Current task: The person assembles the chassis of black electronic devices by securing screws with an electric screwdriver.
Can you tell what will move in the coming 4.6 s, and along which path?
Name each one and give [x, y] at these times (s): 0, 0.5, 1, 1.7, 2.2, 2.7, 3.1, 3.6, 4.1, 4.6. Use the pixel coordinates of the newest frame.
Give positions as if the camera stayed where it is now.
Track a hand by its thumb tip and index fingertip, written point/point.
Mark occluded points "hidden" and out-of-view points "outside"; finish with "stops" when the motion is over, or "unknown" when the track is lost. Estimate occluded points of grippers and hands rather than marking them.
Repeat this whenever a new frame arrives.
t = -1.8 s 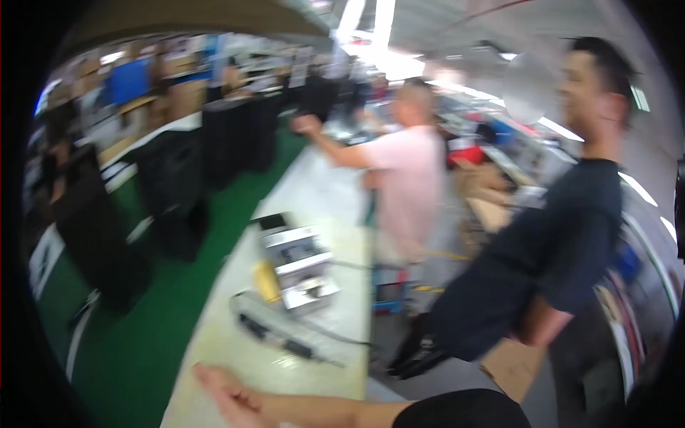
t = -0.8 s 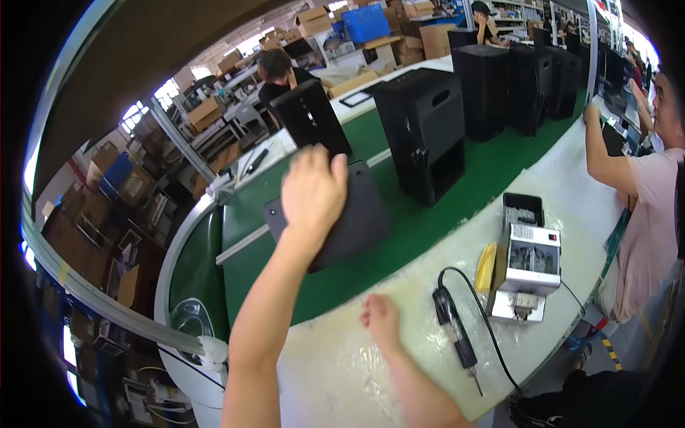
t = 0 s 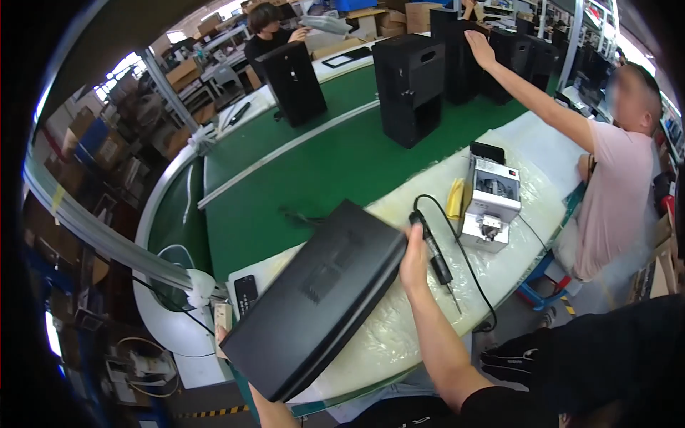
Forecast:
black speaker cabinet: [316, 300] [302, 303] [247, 367] [256, 366] [286, 317] [319, 316] [332, 322] [320, 330] [291, 316] [283, 327]
black corded electric screwdriver: [432, 250] [396, 229] [359, 255] [366, 224] [447, 158] [507, 195] [478, 140] [416, 134] [471, 149] [375, 177]
left hand: [223, 330]/[241, 326] [189, 291]/[210, 305] [230, 330]/[208, 312] [243, 331]/[217, 311] [297, 260]/[270, 230] [364, 262]/[339, 232] [385, 266]/[358, 239] [369, 269]/[340, 236] [317, 259]/[289, 229] [286, 272]/[263, 250]
right hand: [420, 224]/[390, 235] [389, 231]/[402, 226] [347, 256]/[352, 238] [355, 223]/[375, 196] [437, 155]/[464, 132] [516, 196]/[534, 159] [481, 147]/[492, 96] [353, 183]/[425, 82] [463, 146]/[489, 117] [360, 182]/[387, 149]

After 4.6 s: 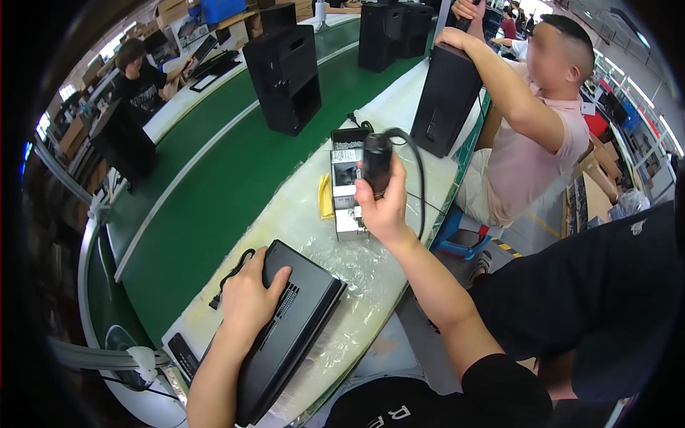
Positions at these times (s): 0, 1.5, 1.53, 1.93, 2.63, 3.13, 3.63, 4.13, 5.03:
black speaker cabinet: [284, 326] [277, 346] [276, 350] [270, 353] [263, 364] stops
black corded electric screwdriver: [375, 177] [134, 342] [132, 346] [125, 355] [150, 251] [165, 237] [162, 239] [157, 246] [151, 250]
left hand: [287, 271]/[263, 250] [238, 363]/[222, 349] [235, 366]/[218, 351] [226, 371]/[209, 360] [229, 381]/[216, 365] [229, 384]/[217, 365] [229, 383]/[215, 364] [229, 383]/[217, 367] [200, 395]/[192, 388]
right hand: [360, 182]/[387, 149] [149, 365]/[119, 297] [147, 370]/[116, 304] [142, 380]/[108, 322] [145, 260]/[152, 221] [158, 245]/[171, 215] [157, 248]/[169, 216] [155, 258]/[162, 223] [150, 261]/[157, 223]

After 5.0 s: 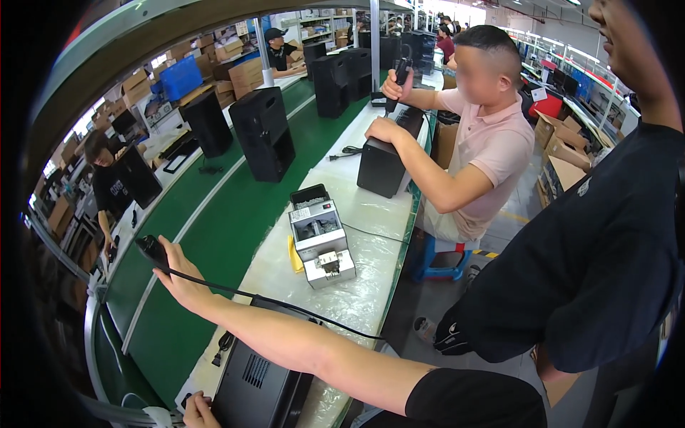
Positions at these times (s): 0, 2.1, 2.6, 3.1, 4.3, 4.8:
black speaker cabinet: [265, 372] [272, 377] [273, 376] [235, 381] [225, 384] [228, 388]
black corded electric screwdriver: [158, 260] [335, 222] [347, 235] [322, 156] [83, 225] [114, 188]
left hand: [204, 398]/[197, 392] [201, 425]/outside [201, 425]/outside [235, 317]/[212, 294] [239, 319]/[209, 310] [237, 340]/[210, 313]
right hand: [158, 270]/[164, 235] [321, 222]/[329, 202] [338, 232]/[346, 204] [305, 134]/[313, 122] [43, 209]/[69, 170] [78, 121]/[102, 121]

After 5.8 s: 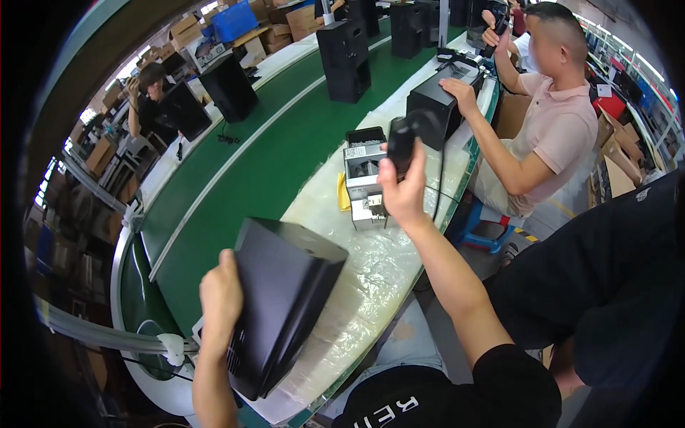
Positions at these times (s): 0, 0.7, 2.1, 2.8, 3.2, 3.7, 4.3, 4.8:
black speaker cabinet: [280, 302] [284, 322] [298, 314] [295, 311] [287, 297] [280, 327] [280, 297] [294, 283]
black corded electric screwdriver: [398, 155] [197, 207] [169, 271] [417, 159] [383, 169] [152, 321] [166, 319] [142, 309]
left hand: [225, 254]/[230, 276] [271, 310]/[250, 297] [264, 311]/[249, 301] [222, 359]/[218, 342] [246, 355]/[232, 342] [255, 346]/[243, 337] [257, 350]/[244, 341] [244, 351]/[232, 338]
right hand: [385, 161]/[409, 134] [186, 229]/[192, 171] [172, 296]/[159, 243] [410, 151]/[426, 134] [376, 165]/[390, 144] [149, 345]/[143, 279] [173, 354]/[155, 296] [156, 344]/[132, 283]

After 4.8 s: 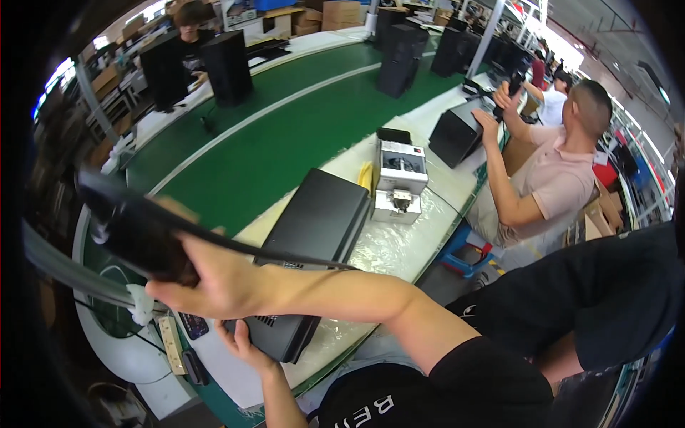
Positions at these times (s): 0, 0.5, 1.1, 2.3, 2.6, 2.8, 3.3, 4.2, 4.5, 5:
black speaker cabinet: [308, 257] [304, 265] [291, 283] [299, 285] [316, 266] [299, 252] [243, 214] [144, 202] [151, 188] [149, 186]
black corded electric screwdriver: [150, 244] [439, 158] [323, 208] [287, 195] [442, 226] [405, 264] [380, 270] stops
left hand: [238, 322]/[223, 306] [237, 330]/[225, 315] [259, 323]/[239, 310] [240, 329]/[246, 308] [238, 325]/[260, 317] [239, 299]/[243, 292] [187, 263]/[197, 247] [112, 214]/[119, 207] [116, 165]/[120, 174] [198, 214]/[202, 211]
right hand: [158, 298]/[144, 205] [429, 157]/[455, 141] [273, 259]/[259, 163] [221, 256]/[212, 154] [459, 225]/[414, 196] [415, 252]/[388, 244] [385, 253]/[367, 253] [381, 252]/[365, 250] stops

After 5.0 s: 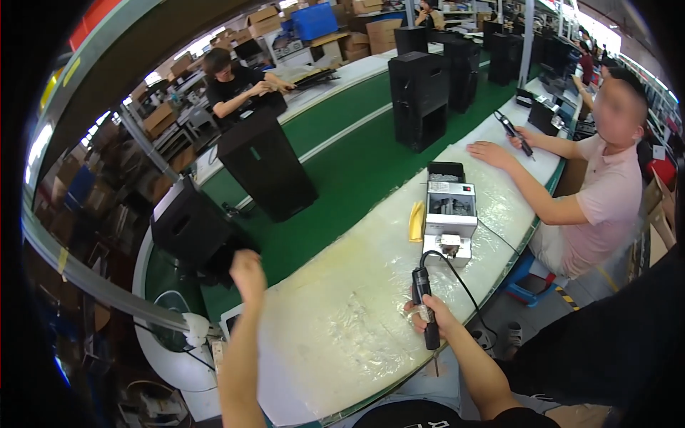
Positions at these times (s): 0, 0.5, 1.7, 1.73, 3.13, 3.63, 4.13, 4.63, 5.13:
black corded electric screwdriver: [425, 308] [381, 255] [400, 259] stops
left hand: [250, 258]/[254, 255] [295, 293]/[298, 292] [328, 254]/[336, 248] [328, 255]/[336, 249] [331, 269]/[332, 266] [340, 274]/[340, 270] [329, 263]/[328, 260] [334, 269]/[332, 266] [330, 270]/[328, 267]
right hand: [426, 295]/[412, 294] [367, 250]/[375, 242] [322, 290]/[318, 288] [322, 291]/[318, 288] [251, 339]/[252, 342] [273, 309]/[275, 312] stops

